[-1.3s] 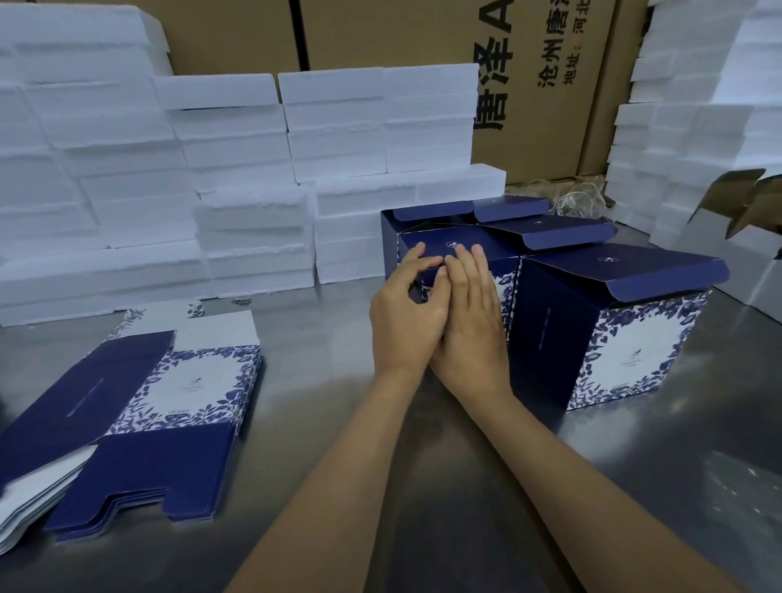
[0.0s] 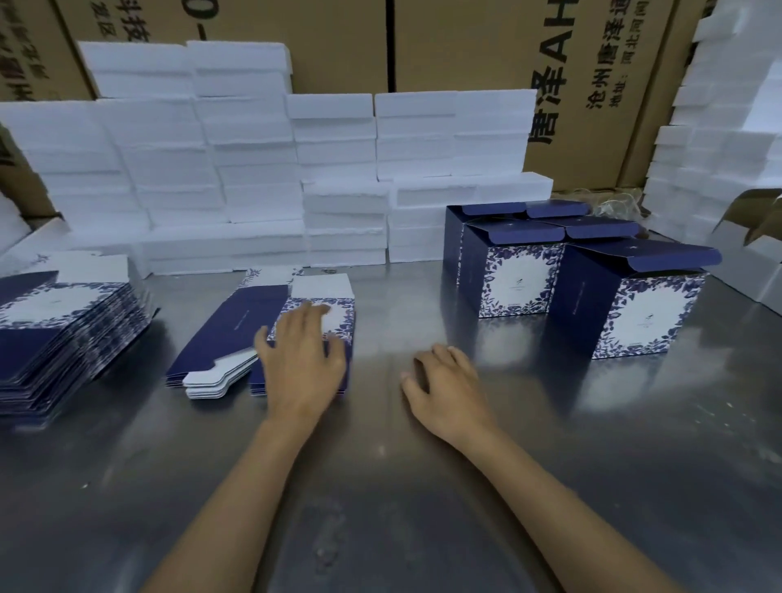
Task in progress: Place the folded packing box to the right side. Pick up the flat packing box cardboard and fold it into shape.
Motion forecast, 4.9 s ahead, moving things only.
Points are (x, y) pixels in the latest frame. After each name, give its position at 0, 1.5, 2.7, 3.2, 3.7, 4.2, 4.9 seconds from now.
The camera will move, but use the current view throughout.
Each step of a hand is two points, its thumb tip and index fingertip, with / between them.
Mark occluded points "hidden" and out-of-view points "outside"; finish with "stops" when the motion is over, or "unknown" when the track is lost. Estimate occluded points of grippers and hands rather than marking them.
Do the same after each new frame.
navy floral packing box: (269, 328) (410, 307) (420, 332) (412, 364) (440, 320) (409, 328) (392, 326)
left hand: (326, 335)/(322, 310) (371, 332)/(381, 288) (362, 317)/(364, 321) (329, 295)/(341, 330) (367, 306)/(350, 292) (399, 348)/(384, 281) (384, 323)/(374, 299)
right hand: (407, 372)/(417, 366) (461, 299)/(428, 323) (471, 324)/(458, 318) (470, 315)/(450, 326) (502, 302)/(481, 310) (460, 338)/(434, 304) (414, 352)/(422, 328)

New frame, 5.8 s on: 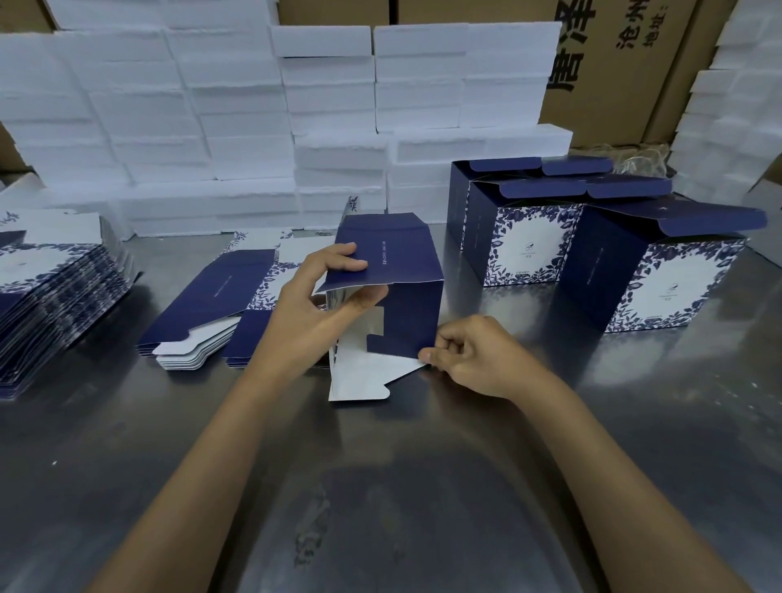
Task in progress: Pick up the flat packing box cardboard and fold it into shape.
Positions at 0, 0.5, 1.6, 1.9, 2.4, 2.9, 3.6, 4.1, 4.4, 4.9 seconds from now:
navy floral packing box: (386, 297) (381, 296) (387, 295) (403, 298) (406, 300) (406, 300) (406, 284) (411, 283) (407, 287) (409, 294)
left hand: (376, 287)/(363, 267) (354, 311)/(357, 271) (365, 308)/(368, 265) (411, 350)/(399, 261) (394, 292)/(393, 276) (390, 294)/(391, 273) (347, 283)/(360, 252) (420, 349)/(427, 345) (361, 329)/(366, 358) (388, 294)/(395, 266)
right hand: (418, 353)/(449, 366) (411, 342)/(446, 359) (445, 278)/(460, 289) (414, 301)/(417, 265) (404, 299)/(406, 277) (415, 294)/(413, 277) (480, 262)/(480, 258) (443, 281)/(434, 248) (423, 305)/(414, 268) (424, 308)/(418, 269)

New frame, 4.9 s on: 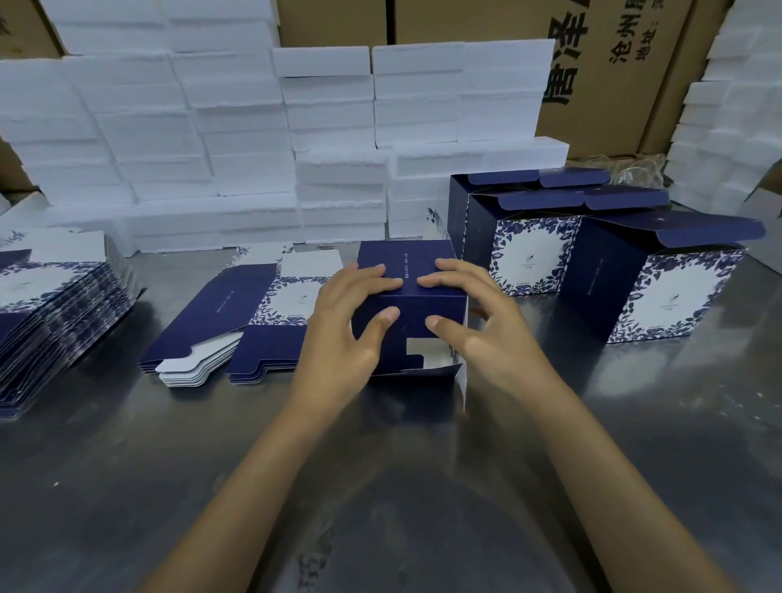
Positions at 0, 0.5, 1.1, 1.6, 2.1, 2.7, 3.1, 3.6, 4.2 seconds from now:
navy floral packing box: (411, 308) (415, 312) (416, 311) (416, 303) (403, 299) (401, 302) (415, 302) (428, 307) (416, 272)
left hand: (390, 308)/(397, 280) (409, 306)/(412, 290) (389, 302)/(405, 286) (425, 369)/(416, 330) (403, 336)/(377, 269) (407, 331)/(385, 276) (403, 337)/(375, 267) (419, 334)/(381, 264) (359, 270)/(340, 245)
right hand: (426, 322)/(420, 283) (422, 307)/(426, 293) (437, 306)/(429, 291) (463, 321)/(454, 268) (441, 358)/(438, 291) (434, 364)/(428, 292) (424, 332)/(449, 288) (437, 318)/(454, 298) (482, 309)/(471, 278)

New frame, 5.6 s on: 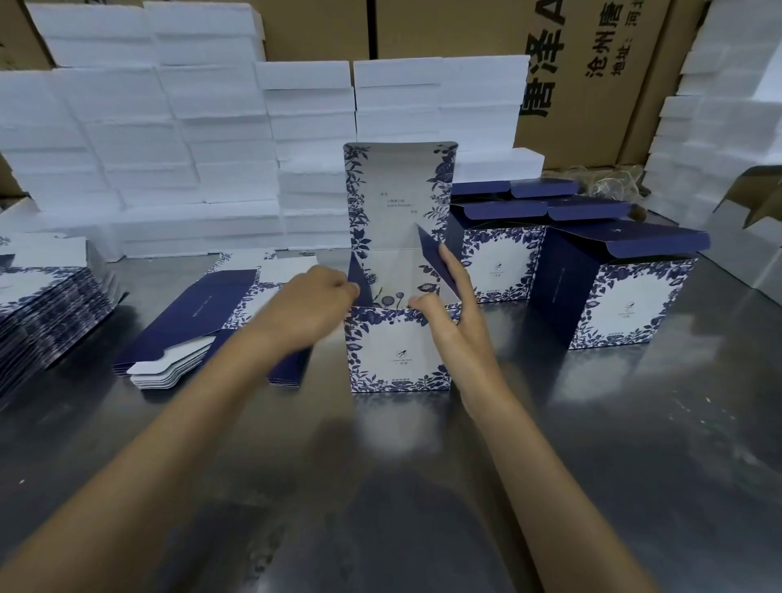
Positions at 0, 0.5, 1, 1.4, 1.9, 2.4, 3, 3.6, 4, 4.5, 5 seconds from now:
navy floral packing box: (400, 320) (400, 321) (398, 324) (396, 326) (394, 335) (388, 342) (392, 343) (400, 345) (402, 349) stops
left hand: (352, 284)/(334, 305) (360, 259)/(339, 285) (353, 260)/(346, 279) (367, 267)/(357, 268) (358, 296)/(355, 259) (351, 295)/(357, 262) (351, 306)/(357, 262) (355, 303)/(334, 253) (337, 286)/(344, 266) (350, 272)/(371, 259) (380, 258)/(384, 267)
right hand: (413, 293)/(440, 239) (416, 292)/(435, 243) (414, 294)/(424, 252) (426, 270)/(423, 244) (420, 288)/(434, 295) (430, 303)/(473, 317) (421, 272)/(463, 297) (439, 264)/(450, 277) (461, 223)/(428, 263) (393, 264)/(392, 279) (394, 264)/(393, 276)

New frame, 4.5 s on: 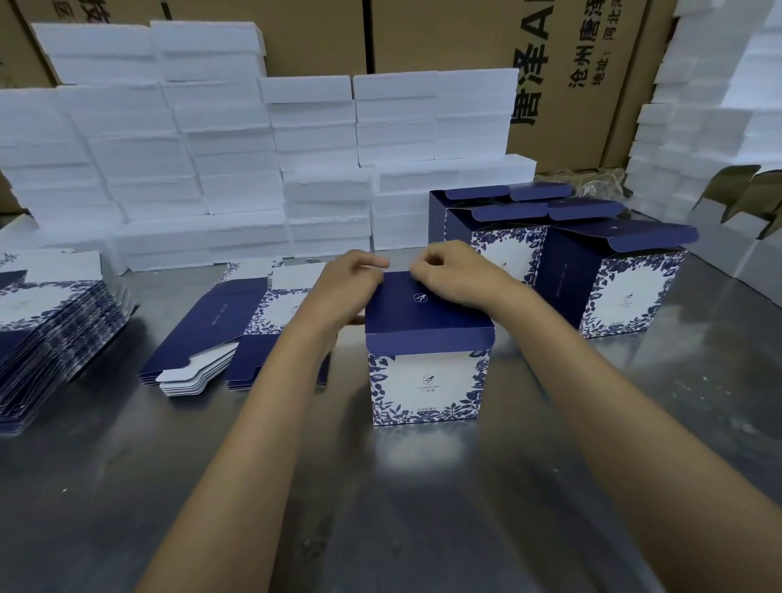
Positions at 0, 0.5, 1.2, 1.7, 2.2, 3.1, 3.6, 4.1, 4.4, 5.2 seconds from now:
navy floral packing box: (428, 348) (428, 349) (427, 349) (427, 349) (426, 338) (423, 323) (424, 323) (423, 321) (423, 320) (498, 298)
left hand: (373, 274)/(392, 261) (399, 260)/(402, 269) (392, 258)/(385, 276) (369, 265)/(369, 281) (377, 263)/(371, 262) (435, 315)/(422, 297) (430, 309)/(423, 297) (418, 311)/(417, 293) (413, 307)/(413, 292) (469, 303)/(482, 275)
right hand: (413, 265)/(413, 279) (413, 266)/(413, 277) (426, 268)/(430, 289) (444, 265)/(458, 276) (425, 271)/(415, 274) (426, 319)/(424, 298) (426, 312)/(426, 297) (436, 312)/(434, 299) (438, 310)/(438, 300) (482, 311)/(479, 283)

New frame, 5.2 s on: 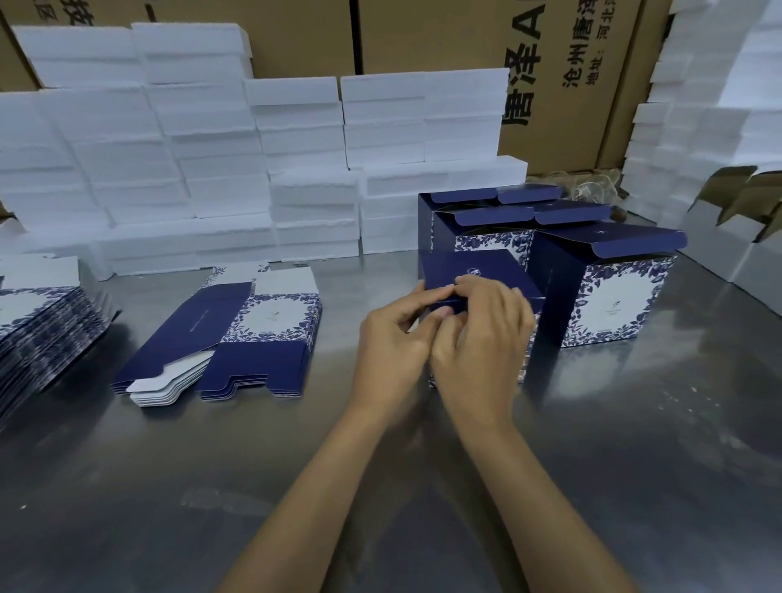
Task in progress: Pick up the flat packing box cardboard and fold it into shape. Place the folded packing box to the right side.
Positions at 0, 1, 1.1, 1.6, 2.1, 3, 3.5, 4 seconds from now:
navy floral packing box: (479, 306) (519, 287) (514, 292) stops
navy floral packing box: (230, 330) (230, 330) (230, 330) (233, 330) (241, 307) (344, 321) (344, 309) (345, 325)
left hand: (446, 312)/(457, 283) (448, 307)/(436, 253) (397, 313)/(392, 270) (206, 350)/(158, 327) (179, 326)/(164, 294) (331, 348)/(346, 327) (298, 320)/(292, 312) (270, 290)/(283, 307)
right hand: (459, 320)/(457, 291) (486, 315)/(496, 240) (453, 328)/(447, 256) (331, 354)/(331, 327) (304, 328)/(305, 319) (394, 322)/(389, 312) (402, 322)/(395, 301) (405, 326)/(393, 316)

